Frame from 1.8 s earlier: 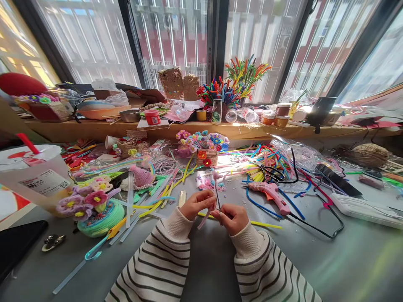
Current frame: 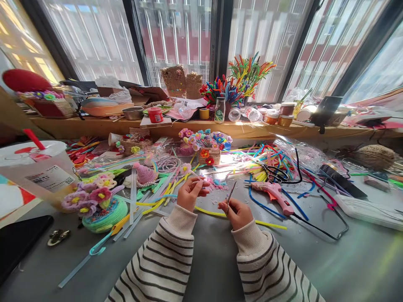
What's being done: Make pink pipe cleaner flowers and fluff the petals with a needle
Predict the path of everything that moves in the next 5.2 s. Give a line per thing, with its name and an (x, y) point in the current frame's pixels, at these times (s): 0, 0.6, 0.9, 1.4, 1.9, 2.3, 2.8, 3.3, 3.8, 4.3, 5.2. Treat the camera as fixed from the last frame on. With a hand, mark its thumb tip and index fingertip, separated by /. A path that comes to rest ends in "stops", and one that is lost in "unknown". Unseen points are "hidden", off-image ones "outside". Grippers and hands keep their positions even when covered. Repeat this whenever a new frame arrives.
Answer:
pink pipe cleaner flower with stem: (204, 182) (211, 196) (204, 199) (202, 204) (204, 213) (207, 219) (210, 219) (210, 219) (209, 224) (208, 220) (205, 223)
small thin metal scissors: (230, 195) (230, 197) (229, 193) (225, 197) (219, 202) stops
left hand: (204, 181)/(204, 179) (208, 184)/(212, 175) (207, 183)/(204, 179) (210, 186)/(212, 187) (214, 191)/(214, 198) (217, 195)/(216, 201) (217, 194)/(215, 201) (216, 193)/(215, 201) (219, 197)/(216, 205) (216, 193)/(213, 201) (217, 196)/(212, 203)
right hand: (220, 203)/(220, 210) (219, 202)/(219, 207) (222, 201)/(219, 213) (220, 206)/(217, 217) (213, 214)/(219, 224) (214, 212)/(222, 225) stops

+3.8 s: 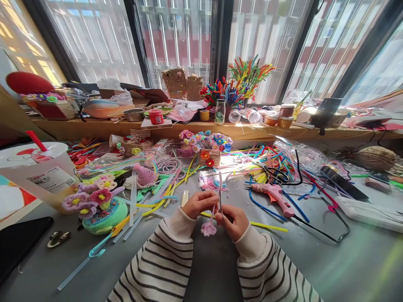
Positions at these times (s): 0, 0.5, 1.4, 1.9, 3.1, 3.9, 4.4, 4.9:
pink pipe cleaner flower with stem: (209, 226) (209, 222) (205, 225) (206, 225) (196, 231) (195, 237) (203, 238) (196, 236)

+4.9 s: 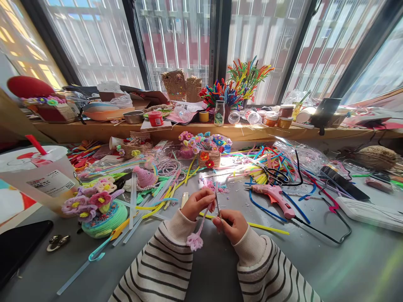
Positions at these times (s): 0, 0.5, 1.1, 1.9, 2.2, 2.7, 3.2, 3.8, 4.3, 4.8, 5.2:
pink pipe cleaner flower with stem: (196, 238) (197, 239) (194, 243) (195, 243) (194, 244) (192, 243) stops

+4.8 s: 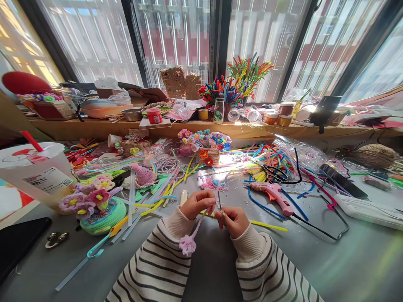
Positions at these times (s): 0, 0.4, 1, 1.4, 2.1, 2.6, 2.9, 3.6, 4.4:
pink pipe cleaner flower with stem: (189, 242) (189, 242) (190, 241) (198, 238) (204, 228) (197, 218) (195, 220) (195, 221) (193, 225)
small thin metal scissors: (220, 203) (220, 202) (221, 203) (222, 199) (233, 180) (216, 194) stops
left hand: (215, 200)/(210, 207) (216, 200)/(210, 208) (215, 199)/(209, 206) (216, 198)/(213, 206) (217, 197)/(216, 203) (208, 189)/(208, 196) (211, 191)/(208, 198) (211, 192)/(207, 198) (214, 195)/(208, 200)
right hand: (215, 212)/(221, 231) (217, 214)/(218, 231) (218, 212)/(219, 230) (216, 208)/(224, 227) (220, 185)/(218, 191) (215, 202)/(206, 213) (212, 209)/(208, 221) (207, 207)/(213, 224) (208, 208)/(210, 223)

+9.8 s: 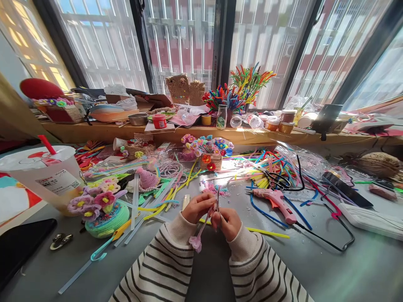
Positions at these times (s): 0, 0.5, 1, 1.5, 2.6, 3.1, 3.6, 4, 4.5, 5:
pink pipe cleaner flower with stem: (196, 240) (196, 241) (196, 241) (198, 237) (197, 240) (197, 243) (201, 232) (202, 230) (201, 233) (203, 233)

